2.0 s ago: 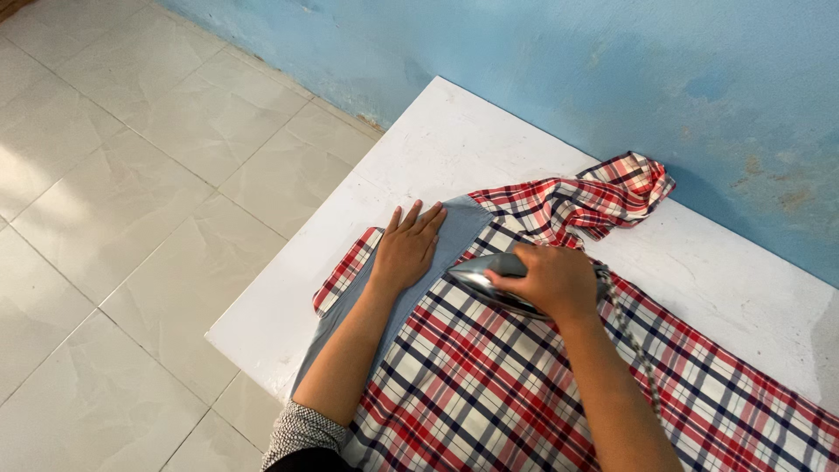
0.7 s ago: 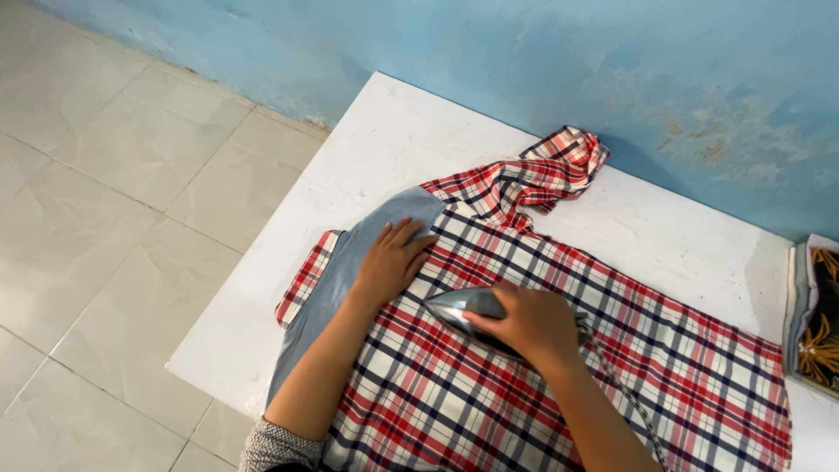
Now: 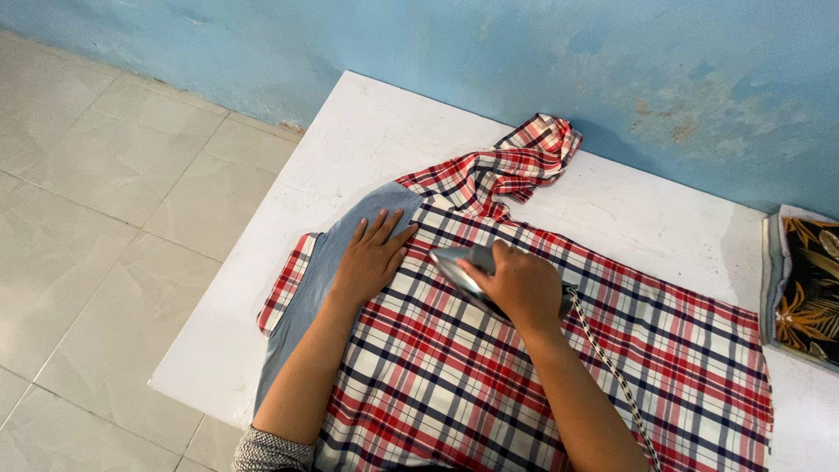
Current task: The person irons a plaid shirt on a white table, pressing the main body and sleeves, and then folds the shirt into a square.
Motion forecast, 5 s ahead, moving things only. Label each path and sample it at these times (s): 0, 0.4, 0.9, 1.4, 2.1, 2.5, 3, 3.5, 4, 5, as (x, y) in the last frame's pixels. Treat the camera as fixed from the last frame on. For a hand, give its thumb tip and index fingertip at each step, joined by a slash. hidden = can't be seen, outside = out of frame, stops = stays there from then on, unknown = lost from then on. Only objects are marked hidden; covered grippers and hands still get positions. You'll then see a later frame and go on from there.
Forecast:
gray clothes iron: (496, 282) (501, 279) (501, 284) (499, 291) (518, 271) (514, 281) (523, 274) (472, 300) (523, 305) (460, 303)
right hand: (460, 262)/(494, 260) (468, 259)/(509, 265) (464, 273)/(500, 259) (462, 291)/(494, 269) (483, 253)/(522, 248) (480, 269)/(514, 260) (485, 260)/(524, 243) (439, 305)/(470, 292) (489, 306)/(511, 283) (425, 311)/(453, 298)

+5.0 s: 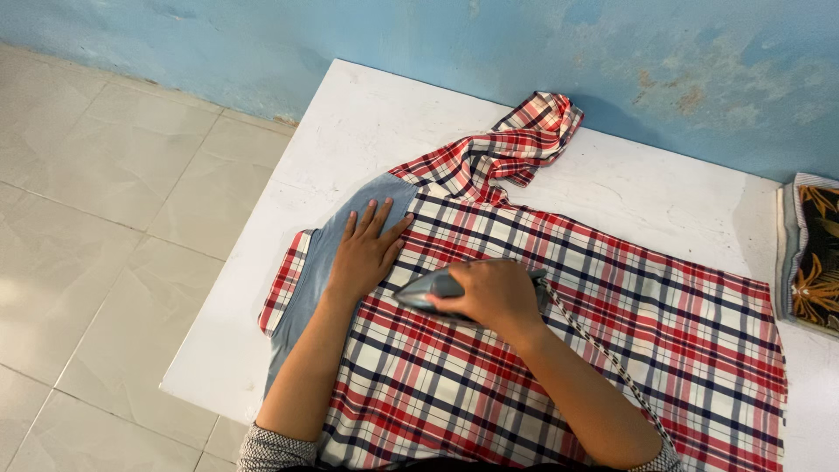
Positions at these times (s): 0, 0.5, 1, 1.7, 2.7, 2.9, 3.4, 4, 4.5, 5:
gray clothes iron: (465, 292) (473, 282) (483, 266) (606, 331) (641, 361) (604, 348) (653, 361) (682, 358) (711, 359) (671, 353)
left hand: (402, 241)/(409, 217) (399, 240)/(408, 216) (398, 240)/(408, 214) (398, 240)/(408, 215) (469, 247)/(480, 219) (524, 245)/(535, 218) stops
right hand: (430, 302)/(458, 287) (434, 287)/(460, 270) (445, 269)/(475, 248) (573, 317)/(607, 313) (605, 341)/(635, 343) (569, 338)/(600, 334) (619, 343)/(648, 341) (651, 335)/(682, 327) (676, 324)/(707, 339) (643, 332)/(665, 325)

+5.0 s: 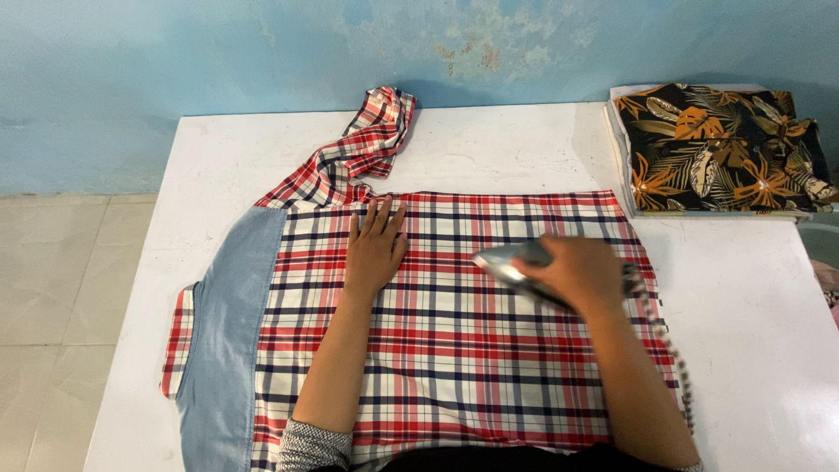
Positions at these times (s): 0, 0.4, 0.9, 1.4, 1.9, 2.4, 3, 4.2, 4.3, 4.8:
gray clothes iron: (545, 273) (520, 284) (558, 272) (549, 279) (487, 297) (452, 294) (500, 286) (526, 287) (527, 294) (591, 281)
left hand: (403, 234)/(402, 206) (404, 234)/(402, 205) (402, 234)/(401, 206) (399, 232)/(387, 204) (395, 232)/(384, 203) (395, 231)/(384, 203) (395, 228)/(384, 201) (405, 255)/(396, 220) stops
right hand: (514, 265)/(536, 251) (487, 287)/(514, 273) (522, 264)/(554, 260) (514, 271)/(553, 264) (458, 313)/(474, 283) (424, 314)/(446, 289) (479, 313)/(492, 279) (490, 284)/(522, 267) (492, 294)/(526, 279) (554, 270)/(590, 255)

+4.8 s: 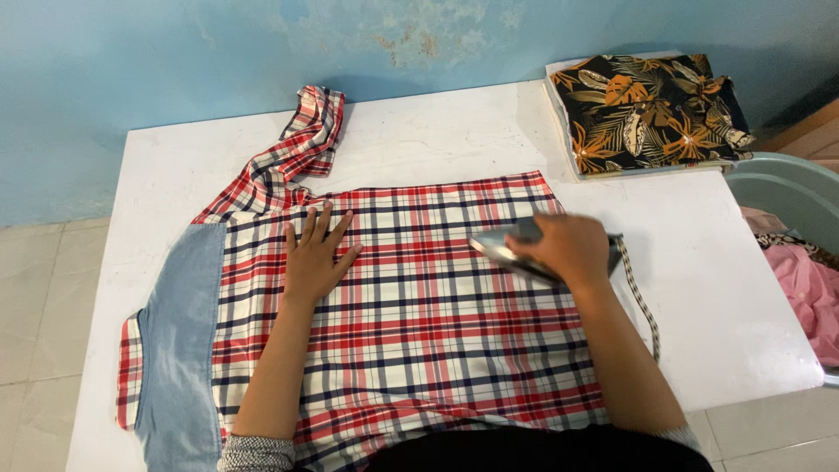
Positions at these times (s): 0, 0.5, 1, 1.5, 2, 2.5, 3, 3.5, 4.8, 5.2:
gray clothes iron: (540, 253) (528, 261) (550, 221) (575, 247) (557, 227) (513, 225) (389, 277) (348, 278) (464, 223) (379, 254)
left hand: (361, 247)/(351, 214) (452, 252)/(427, 206) (464, 263)/(437, 213) (464, 264)/(436, 213) (462, 261)/(436, 212) (339, 238)/(318, 209) (229, 264)/(198, 248) (229, 263)/(202, 247) (264, 261)/(247, 236) (288, 261)/(276, 233)
right hand: (505, 246)/(538, 229) (494, 255)/(530, 248) (516, 198)/(552, 191) (563, 214)/(595, 223) (538, 195)/(571, 196) (476, 217)/(508, 204) (351, 295)/(354, 272) (305, 291)/(310, 267) (420, 205)/(451, 200) (340, 244)/(367, 233)

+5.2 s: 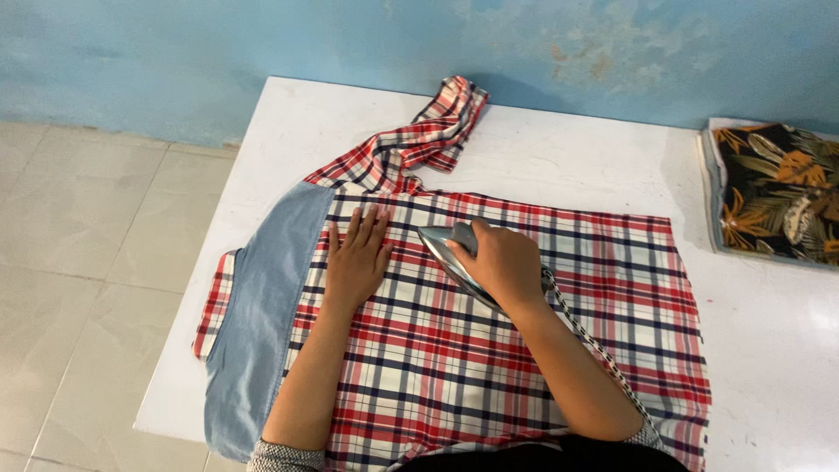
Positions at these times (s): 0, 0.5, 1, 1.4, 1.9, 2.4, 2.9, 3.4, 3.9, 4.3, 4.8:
gray clothes iron: (472, 262) (669, 295) (837, 307) (834, 334) (822, 350) stops
red plaid shirt: (439, 321) (439, 321) (439, 321) (439, 321) (439, 321) (451, 314) (444, 325) (421, 359) (406, 335) (398, 337) (402, 366)
left hand: (388, 244)/(384, 213) (391, 241)/(387, 211) (564, 279)/(568, 242) (664, 306)/(668, 268) (662, 297)/(671, 268) (440, 221)/(434, 194) (400, 224)/(380, 192) (390, 252)/(381, 239) (415, 247)/(379, 209) (431, 280)/(396, 217) (423, 347)/(427, 257)
right hand: (450, 244)/(477, 240) (668, 259)/(704, 274) outside outside outside (580, 262)/(588, 238) (540, 276)/(541, 239) (561, 289)/(559, 269) (469, 152)/(455, 133) (535, 226)/(542, 209) (611, 296)/(593, 264)

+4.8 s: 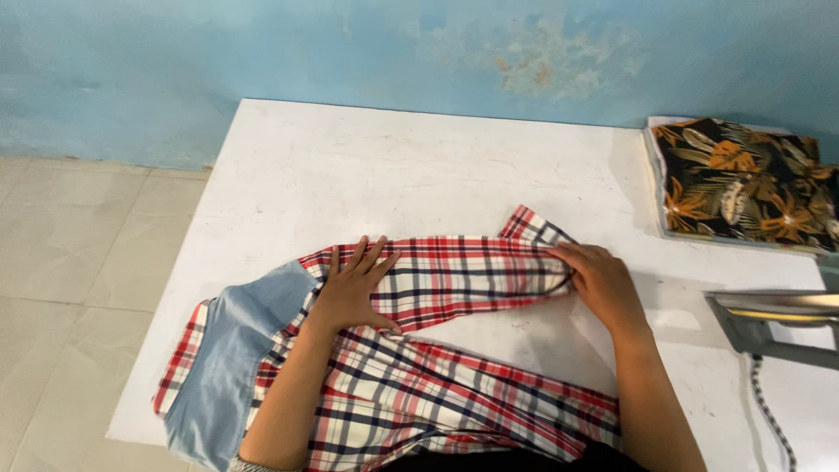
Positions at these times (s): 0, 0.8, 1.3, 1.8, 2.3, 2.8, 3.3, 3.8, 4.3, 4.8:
gray clothes iron: (779, 325) (779, 325) (779, 325) (779, 325) (779, 325) (779, 325) (806, 318) (811, 327) (663, 266) (466, 271)
red plaid shirt: (380, 361) (389, 363) (394, 364) (408, 336) (405, 345) (422, 331) stops
left hand: (399, 339)/(398, 254) (394, 350)/(407, 262) (352, 288)/(311, 257) (356, 280)/(339, 217) (394, 326)/(380, 244) (417, 258)/(393, 223) (582, 314)/(595, 267) (615, 322)/(628, 274) (403, 220)/(398, 207) (380, 224)/(379, 203)
right hand: (569, 277)/(549, 248) (619, 277)/(643, 259) (535, 286)/(541, 252) (553, 263)/(569, 228) (541, 325)/(563, 269) (641, 277)/(670, 251) outside outside (687, 273)/(726, 269) (428, 271)/(453, 253)

